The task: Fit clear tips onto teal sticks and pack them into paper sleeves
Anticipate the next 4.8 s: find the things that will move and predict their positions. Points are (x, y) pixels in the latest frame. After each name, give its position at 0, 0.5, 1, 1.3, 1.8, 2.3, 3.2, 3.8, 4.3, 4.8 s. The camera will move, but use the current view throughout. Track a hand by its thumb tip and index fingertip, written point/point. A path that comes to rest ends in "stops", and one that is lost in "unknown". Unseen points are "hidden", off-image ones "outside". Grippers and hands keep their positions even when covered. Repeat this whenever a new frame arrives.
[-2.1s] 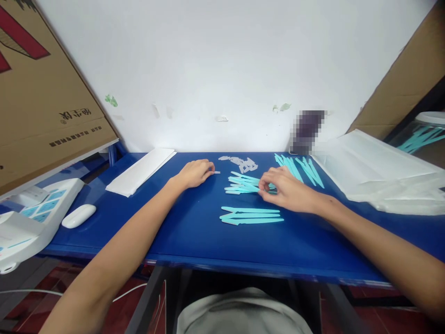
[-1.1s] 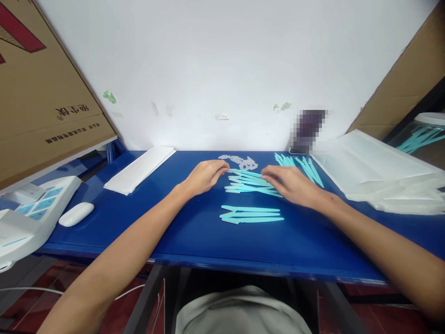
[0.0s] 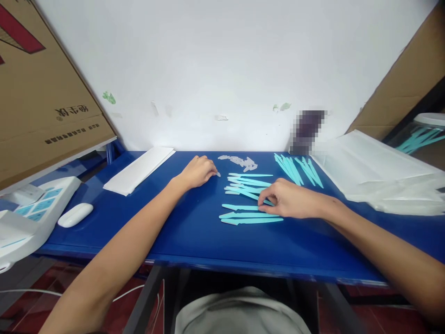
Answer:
teal stick: (249, 208) (248, 197) (253, 169) (254, 168) (250, 172) (250, 175) hidden hidden hidden hidden
teal stick: (250, 215) (250, 215) (250, 215) (250, 215) (250, 215) (250, 215) (254, 190) (254, 167) (251, 172) hidden
clear plastic tip: (218, 174) (218, 180) (225, 165) (228, 163) (232, 171) (235, 175) hidden hidden hidden hidden
left hand: (214, 172)/(216, 175) (216, 180)/(215, 181) (222, 165)/(224, 166) (226, 166)/(225, 163) (233, 173)/(234, 170) (236, 178)/(237, 175) (238, 167)/(238, 168) (225, 166)/(227, 163) (227, 170)/(232, 167) (233, 170)/(236, 170)
right hand: (261, 210)/(261, 211) (261, 199)/(264, 204) (267, 175)/(265, 179) (267, 169)/(268, 175) (266, 172)/(265, 177) (260, 187)/(262, 182) (270, 198)/(275, 201) (267, 174)/(269, 178) (265, 175)/(266, 180) (260, 197)/(260, 196)

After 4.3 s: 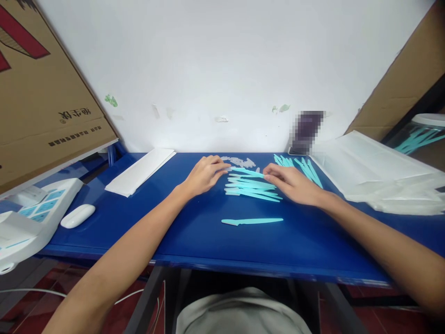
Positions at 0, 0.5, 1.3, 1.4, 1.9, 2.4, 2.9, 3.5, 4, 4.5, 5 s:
teal stick: (252, 221) (252, 221) (253, 177) (255, 172) (251, 174) hidden hidden hidden hidden hidden hidden
bunch of teal sticks: (250, 187) (250, 187) (250, 187) (250, 187) (250, 187) (250, 187) (249, 189) (250, 190) (244, 191) (237, 187) (245, 182)
clear plastic tip: hidden hidden (225, 163) (223, 168) (230, 172) (237, 176) hidden hidden hidden hidden hidden
left hand: (227, 172)/(232, 168) (233, 171)/(236, 171) (225, 166)/(226, 166) (223, 170)/(222, 169) (230, 176)/(230, 172) (239, 186)/(240, 179) (241, 205)/(243, 175) (243, 203)/(244, 187) (244, 201)/(242, 191) (241, 194)/(243, 180) (301, 152)/(298, 171)
right hand: (264, 176)/(266, 181) (260, 198)/(260, 197) (267, 177)/(271, 185) (267, 174)/(270, 181) (266, 172)/(271, 180) (261, 179)/(262, 186) (263, 179)/(264, 184) (255, 197)/(249, 173) (254, 201)/(252, 192) (247, 191)/(241, 182) (238, 180)/(249, 187)

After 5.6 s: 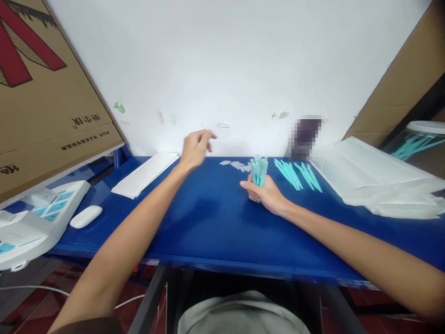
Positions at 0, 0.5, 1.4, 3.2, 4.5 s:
bunch of teal sticks: (259, 175) (257, 176) (233, 199) hidden hidden
white paper sleeve: (146, 174) (151, 172) (157, 176) (365, 163) (376, 168)
bunch of teal sticks: (298, 175) (298, 175) (298, 175) (298, 175) (285, 175)
left hand: (211, 132)/(217, 140) (167, 168)/(153, 159) (167, 172)/(180, 165) (249, 182)/(248, 185) (202, 169)/(204, 173)
right hand: (240, 182)/(254, 188) (240, 185)/(253, 192) (245, 199)/(245, 201) (397, 179)/(377, 168) (287, 182)/(292, 181)

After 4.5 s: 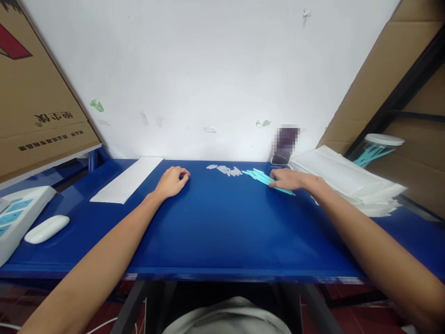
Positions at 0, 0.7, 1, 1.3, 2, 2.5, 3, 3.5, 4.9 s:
bunch of teal sticks: (268, 180) (230, 208) (232, 207) (235, 209) stops
teal stick: hidden hidden (236, 196) (237, 195) (240, 194) (243, 187) (242, 185) (240, 187) (238, 187)
clear plastic tip: hidden hidden hidden hidden (209, 179) (215, 187) (217, 188) (218, 188) (223, 186)
left hand: (187, 174)/(190, 178) (197, 177)/(199, 180) (198, 176)/(197, 180) (201, 171)/(197, 183) (206, 181)/(209, 180) (213, 187)/(214, 189) (215, 190)/(215, 191) (216, 189)/(217, 191) (212, 190)/(214, 190)
right hand: (270, 187)/(274, 186) (242, 212)/(244, 206) (242, 205)/(245, 204) (244, 196)/(243, 195) (251, 184)/(251, 182) (253, 193)/(262, 195) (256, 184)/(258, 186) (254, 187)/(256, 188) (254, 196)/(255, 200)

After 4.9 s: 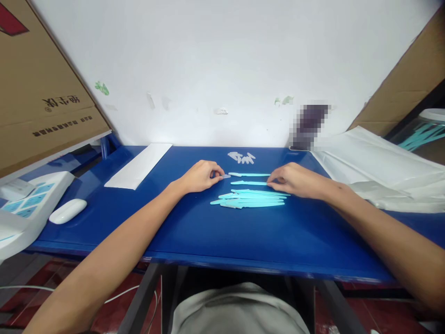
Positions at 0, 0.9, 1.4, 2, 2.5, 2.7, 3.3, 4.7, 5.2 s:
teal stick: hidden hidden hidden (254, 191) (260, 181) (260, 178) (258, 182) (248, 184) (248, 184)
clear plastic tip: (227, 176) (229, 178) (236, 180) (234, 177) (234, 177) (234, 177) hidden hidden hidden
clear plastic tip: hidden hidden hidden hidden (217, 166) (219, 168) (231, 183) stops
left hand: (223, 177)/(224, 177) (226, 178)/(227, 179) (233, 180)/(235, 179) (231, 161)/(242, 158) (216, 171)/(217, 171) (215, 170)/(218, 171) (229, 183)/(229, 184) (227, 164)/(227, 163) (222, 164)/(221, 165)
right hand: (269, 185)/(269, 189) (271, 179)/(272, 185) (267, 175)/(262, 174) (271, 197)/(271, 197) (272, 185)/(274, 189) (274, 180)/(276, 184) (269, 185)/(268, 185) (264, 194)/(263, 193) (264, 194)/(262, 196)

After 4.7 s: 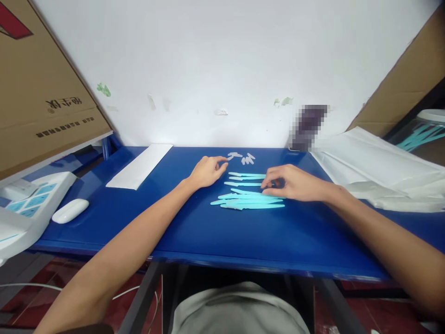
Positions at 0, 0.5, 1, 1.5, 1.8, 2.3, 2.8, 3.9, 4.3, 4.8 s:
teal stick: (250, 193) (249, 191) (251, 183) (253, 184) (253, 182) (254, 184) (247, 186) (247, 186) (247, 186) hidden
teal stick: hidden hidden hidden hidden hidden hidden hidden (248, 196) (248, 196) (255, 183)
clear plastic tip: hidden hidden (214, 164) (230, 182) (231, 182) (236, 184) hidden hidden hidden hidden
left hand: (226, 164)/(227, 164) (222, 165)/(221, 166) (213, 166)/(216, 165) (228, 183)/(228, 183) (228, 184)/(228, 183) (236, 187)/(235, 187) (231, 163)/(238, 161) (223, 177)/(224, 180) (219, 176)/(222, 176) (228, 187)/(225, 187)
right hand: (264, 194)/(263, 193) (264, 194)/(261, 196) (261, 187)/(267, 191) (267, 184)/(263, 186) (268, 182)/(265, 184) (259, 186)/(256, 187) (261, 195)/(260, 197) (259, 199)/(260, 202) (261, 199)/(261, 202) (270, 188)/(277, 191)

